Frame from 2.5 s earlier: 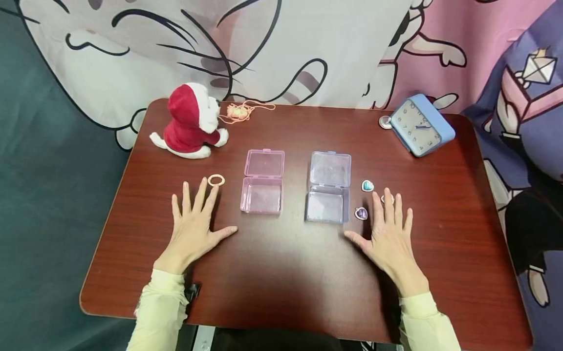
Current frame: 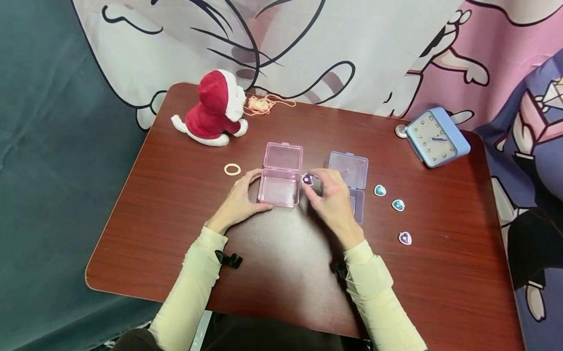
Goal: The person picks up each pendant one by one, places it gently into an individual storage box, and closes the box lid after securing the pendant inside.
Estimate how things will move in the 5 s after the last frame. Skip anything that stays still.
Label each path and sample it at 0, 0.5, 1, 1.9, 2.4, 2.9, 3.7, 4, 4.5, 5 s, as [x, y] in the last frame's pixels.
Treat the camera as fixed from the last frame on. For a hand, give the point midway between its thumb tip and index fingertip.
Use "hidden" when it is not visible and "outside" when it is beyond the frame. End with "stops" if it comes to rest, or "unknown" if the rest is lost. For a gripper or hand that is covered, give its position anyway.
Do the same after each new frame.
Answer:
purple heart pendant: [307, 179] [280, 180] [269, 186] stops
purple heart pendant: [405, 238] [405, 238] [405, 238] [405, 238] [407, 236] [407, 236] [408, 235] [407, 234] [399, 218] [386, 198]
right hand: [305, 179] [277, 180] [271, 180] [401, 218] [410, 235] [411, 235] [411, 233] [409, 231] [403, 215] [389, 195]

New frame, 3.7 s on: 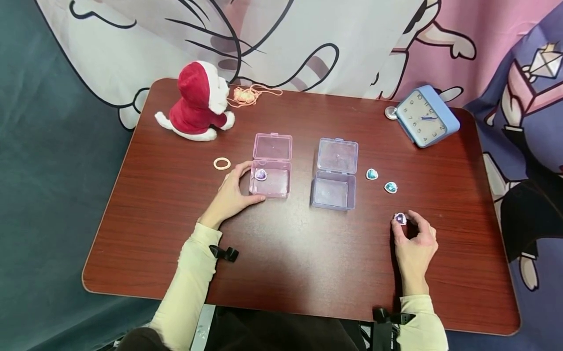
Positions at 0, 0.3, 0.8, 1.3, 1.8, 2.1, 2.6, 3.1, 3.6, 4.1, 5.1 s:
purple heart pendant: [400, 218] [399, 218] [390, 202] [375, 183] [360, 176] [339, 170] [305, 164] [280, 167] [272, 172] [272, 177] [273, 177]
left hand: [258, 180] [258, 180] [258, 180] [258, 180] [258, 180] [258, 180] [257, 181] [257, 180] [257, 180] [258, 180] [319, 189]
right hand: [403, 217] [402, 215] [394, 199] [379, 180] [361, 173] [340, 168] [304, 164] [277, 166] [269, 170] [273, 171] [396, 181]

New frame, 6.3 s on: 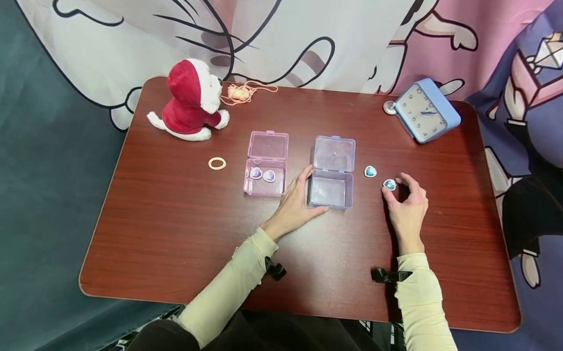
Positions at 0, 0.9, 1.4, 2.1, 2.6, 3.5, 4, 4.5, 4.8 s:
teal heart pendant: [390, 184] [389, 184] [384, 182] [355, 178] [330, 181] [320, 187] [318, 182] stops
right hand: [393, 182] [393, 182] [389, 180] [360, 174] [333, 179] [327, 181] [364, 170] [371, 168] [371, 169]

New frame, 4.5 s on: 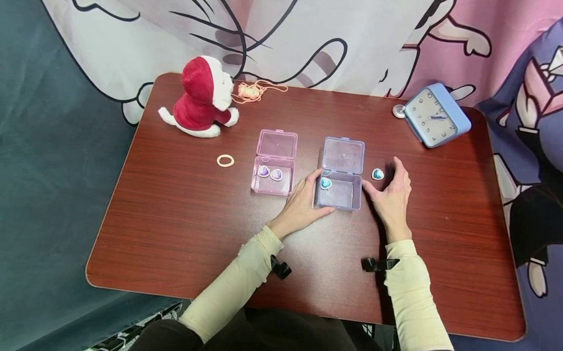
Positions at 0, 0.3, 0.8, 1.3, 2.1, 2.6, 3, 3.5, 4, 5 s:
teal heart pendant: [377, 174] [377, 174] [377, 174] [377, 174] [361, 181] [345, 189] [339, 193] [342, 200] stops
right hand: [379, 170] [379, 171] [379, 172] [379, 172] [363, 181] [347, 187] [347, 187] [370, 162] [376, 171] [350, 191]

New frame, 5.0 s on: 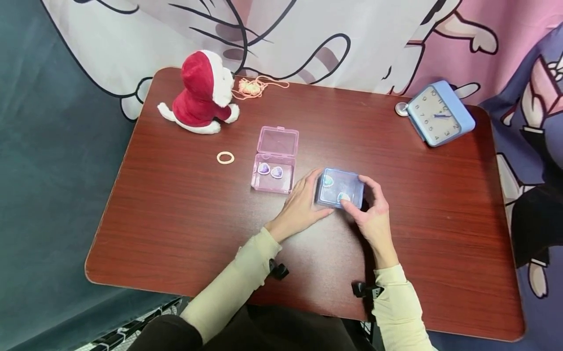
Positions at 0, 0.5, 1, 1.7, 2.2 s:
left hand: [326, 190] [262, 169] stops
right hand: [351, 190] [351, 190] [322, 149] [289, 151] [272, 173]

